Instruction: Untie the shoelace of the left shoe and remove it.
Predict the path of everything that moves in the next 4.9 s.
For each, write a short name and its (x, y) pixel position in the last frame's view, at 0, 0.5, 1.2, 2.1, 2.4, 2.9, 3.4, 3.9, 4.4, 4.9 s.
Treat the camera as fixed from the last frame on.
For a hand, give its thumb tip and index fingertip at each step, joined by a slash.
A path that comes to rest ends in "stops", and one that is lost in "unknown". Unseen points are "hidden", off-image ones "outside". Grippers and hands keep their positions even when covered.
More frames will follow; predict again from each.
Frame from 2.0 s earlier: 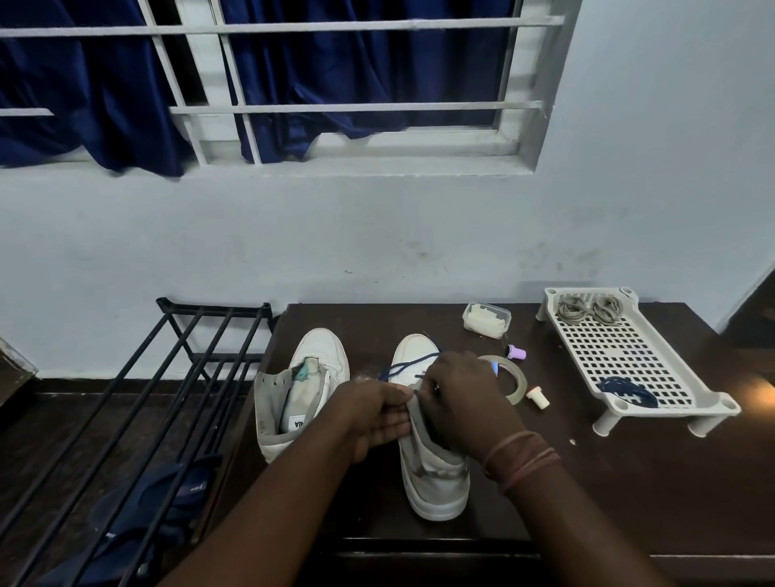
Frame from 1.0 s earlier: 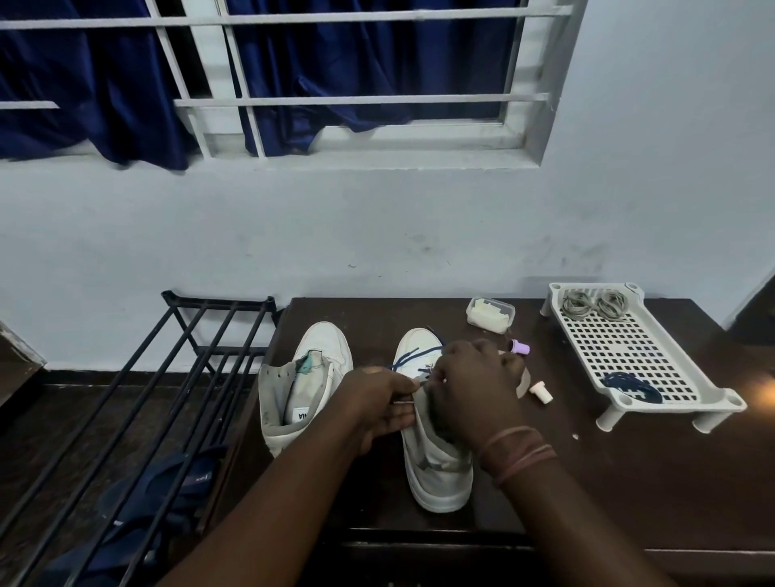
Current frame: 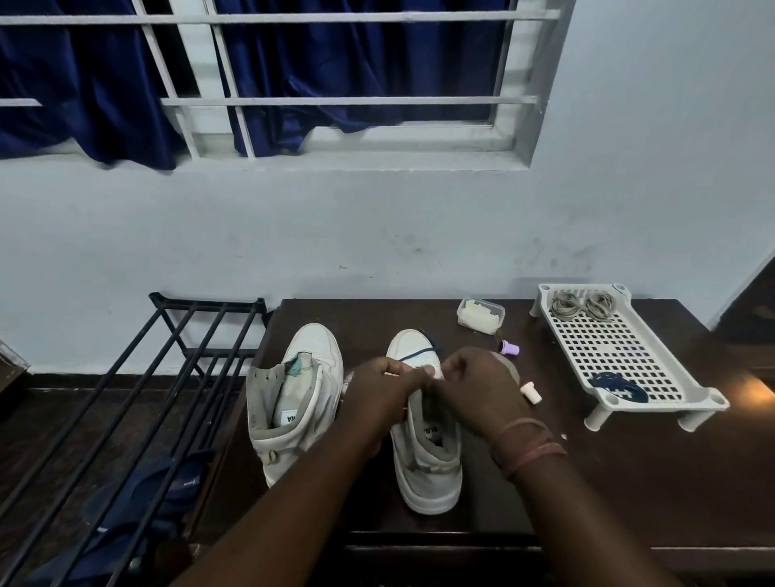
white high-top sneaker: (423, 424) (425, 424) (428, 424) (424, 423) (424, 424) (424, 423) (424, 424) (424, 424) (425, 424) (407, 415)
navy blue shoelace: (418, 355) (425, 384) (435, 381) (398, 352) (415, 358) (409, 363) (409, 364) (406, 366) (423, 372) (411, 375)
left hand: (434, 371)/(416, 384) (405, 389)/(425, 377) (433, 393)/(432, 390) (359, 321)/(366, 320) (432, 374)/(393, 363) (399, 382)/(390, 388) (402, 383)/(393, 383) (405, 382)/(392, 382) (412, 374)/(400, 370) (377, 385)/(383, 381)
right hand: (432, 376)/(445, 377) (456, 392)/(465, 400) (448, 386)/(456, 392) (449, 386)/(446, 377) (429, 384)/(428, 388) (425, 391)/(428, 383) (425, 389)/(427, 380) (425, 391)/(426, 376) (449, 360)/(462, 363) (490, 372)/(497, 380)

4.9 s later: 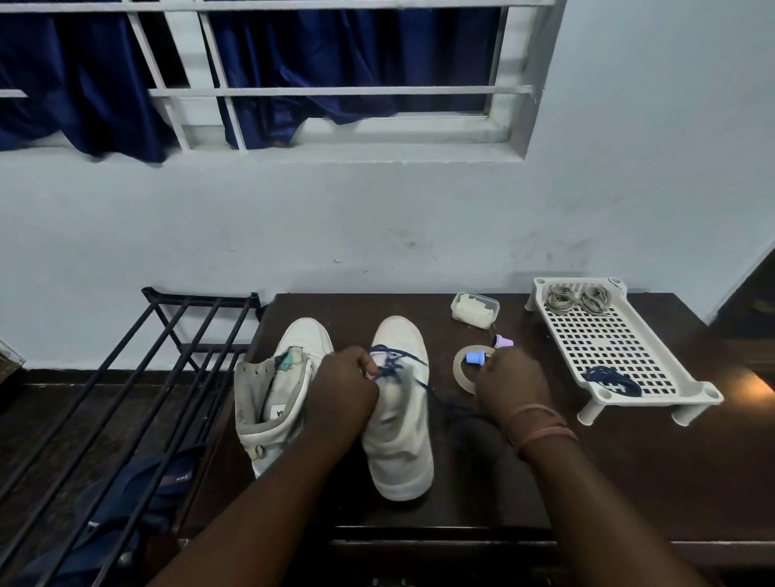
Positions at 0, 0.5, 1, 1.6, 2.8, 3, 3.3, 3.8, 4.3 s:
white high-top sneaker: (397, 409) (407, 415) stops
navy blue shoelace: (402, 369) (417, 382) (411, 372) (416, 373) (416, 375) (412, 369) (403, 365) (399, 368) (399, 372)
left hand: (367, 379)/(374, 375) (414, 380)/(416, 377) (379, 352)/(387, 342) (394, 362)/(410, 335) (420, 371)/(419, 368) (417, 367)/(418, 371) (401, 356)/(404, 356) (364, 347)/(366, 337) (373, 365)/(365, 351)
right hand: (482, 365)/(489, 373) (422, 380)/(434, 386) (445, 375)/(447, 379) (443, 369)/(447, 374) (440, 372)/(445, 376) (441, 367)/(446, 371) (444, 375)/(444, 377) (437, 379)/(430, 366) (433, 364)/(437, 369)

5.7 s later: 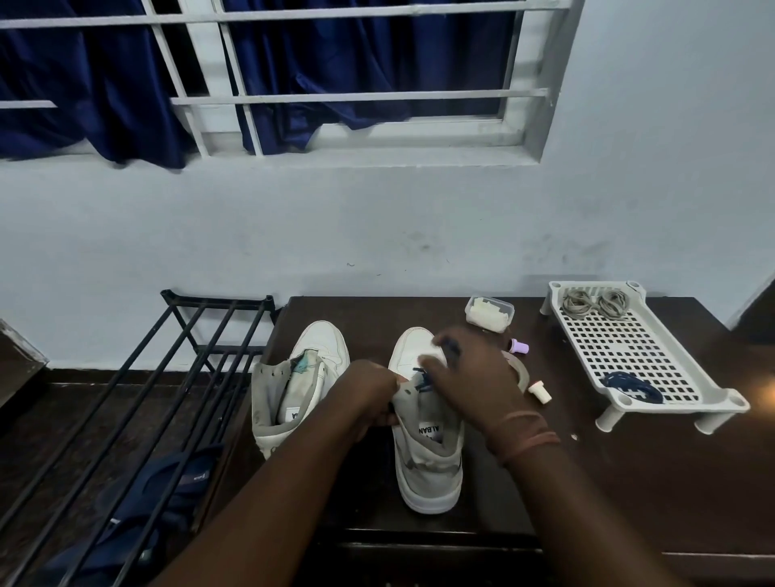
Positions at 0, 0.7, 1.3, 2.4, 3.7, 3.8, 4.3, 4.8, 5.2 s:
navy blue shoelace: (430, 373) (430, 371) (428, 378) (428, 371) (433, 371) (431, 371) (398, 376) (424, 378) (421, 377)
left hand: (393, 390)/(412, 388) (397, 390)/(409, 389) (402, 384)/(414, 378) (394, 352)/(403, 355) (417, 366)/(414, 374) (412, 346)/(418, 356) (369, 319)/(367, 316) (424, 371)/(412, 387) (406, 375)/(414, 378)
right hand: (422, 353)/(433, 348) (440, 348)/(465, 331) (459, 383)/(459, 386) (459, 386)/(459, 388) (457, 381)/(456, 376) (458, 381)/(455, 376) (452, 388)/(440, 377) (435, 397)/(433, 392) (438, 402)/(434, 399)

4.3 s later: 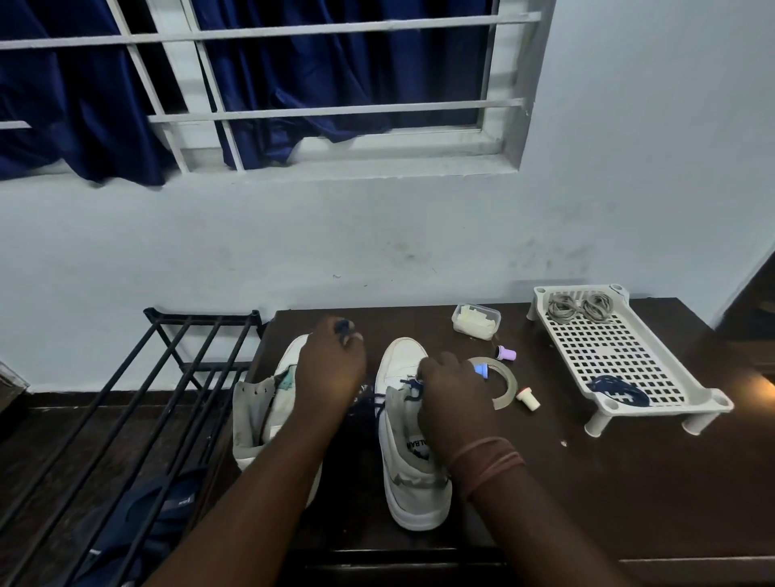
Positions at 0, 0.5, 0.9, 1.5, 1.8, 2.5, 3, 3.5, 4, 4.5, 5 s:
navy blue shoelace: (383, 390) (410, 390) (407, 389) (417, 383) (411, 381) (418, 377) (413, 384) (422, 382) (421, 385) (433, 386) (426, 380)
left hand: (351, 332)/(351, 330) (409, 383)/(397, 400) (391, 388)/(399, 391) (384, 413)/(411, 406) (384, 408)/(411, 402) (385, 408)/(410, 402) (385, 410)/(406, 405) (394, 400)/(399, 401) (396, 389)/(410, 371) (415, 396)/(423, 390) (405, 387)/(419, 362)
right hand: (438, 399)/(426, 389) (421, 409)/(419, 404) (425, 414)/(421, 411) (431, 394)/(426, 378) (425, 360)/(426, 372) (444, 335)/(435, 347) (427, 383)/(433, 384) (434, 376)/(456, 362) (454, 388)/(450, 388) (452, 386)/(453, 395) (455, 383)/(454, 385)

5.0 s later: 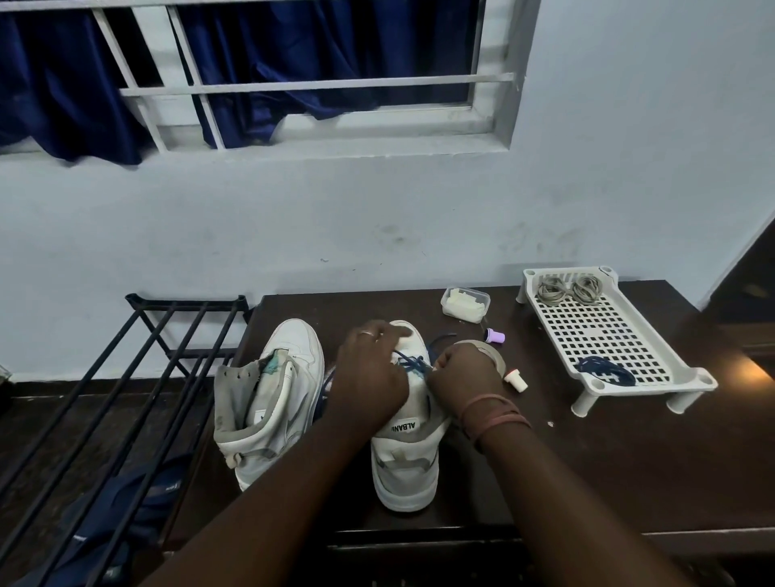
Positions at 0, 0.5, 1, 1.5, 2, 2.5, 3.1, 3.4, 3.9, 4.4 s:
navy blue shoelace: (413, 362) (393, 360) (413, 361) (384, 368) (387, 366) (390, 367) (397, 365) (400, 363) (400, 363) (430, 357)
left hand: (391, 370)/(406, 344) (344, 321)/(343, 313) (389, 332)/(395, 340) (335, 295)/(319, 304) (368, 308)/(371, 311) (379, 361)/(380, 372) (373, 368)/(369, 383) (396, 366)/(374, 382) (388, 367)/(380, 380) (385, 368)/(376, 379)
right hand: (442, 365)/(441, 367) (438, 362)/(442, 365) (442, 367)/(442, 365) (438, 369)/(430, 357) (441, 370)/(432, 360) (414, 376)/(403, 381) (432, 383)/(422, 375) (419, 376)/(418, 374) (417, 374)/(410, 360) (501, 293)/(498, 288)

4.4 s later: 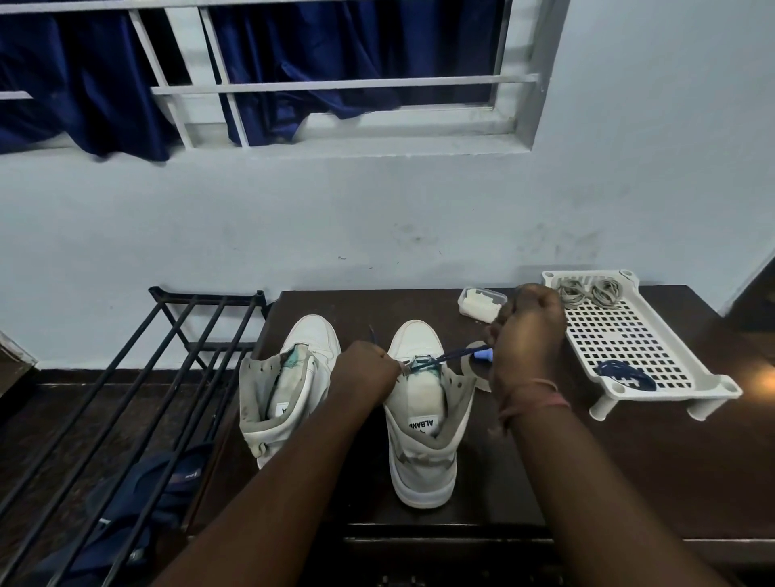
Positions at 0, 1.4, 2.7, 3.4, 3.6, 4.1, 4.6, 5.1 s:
navy blue shoelace: (451, 356) (450, 348) (469, 338) (484, 325) (468, 346) (483, 330) (477, 328) (481, 333)
left hand: (404, 365)/(395, 376) (454, 374)/(425, 379) (453, 379)/(421, 367) (456, 378)/(423, 368) (455, 379)/(422, 367) (455, 379)/(422, 369) (457, 379)/(424, 370) (466, 383)/(433, 370)
right hand: (523, 294)/(521, 289) (444, 354)/(450, 369) (465, 309)/(465, 330) (475, 285)/(471, 319) (439, 359)/(461, 376) (450, 322)/(466, 347) (485, 289)/(476, 312) (445, 333)/(454, 351)

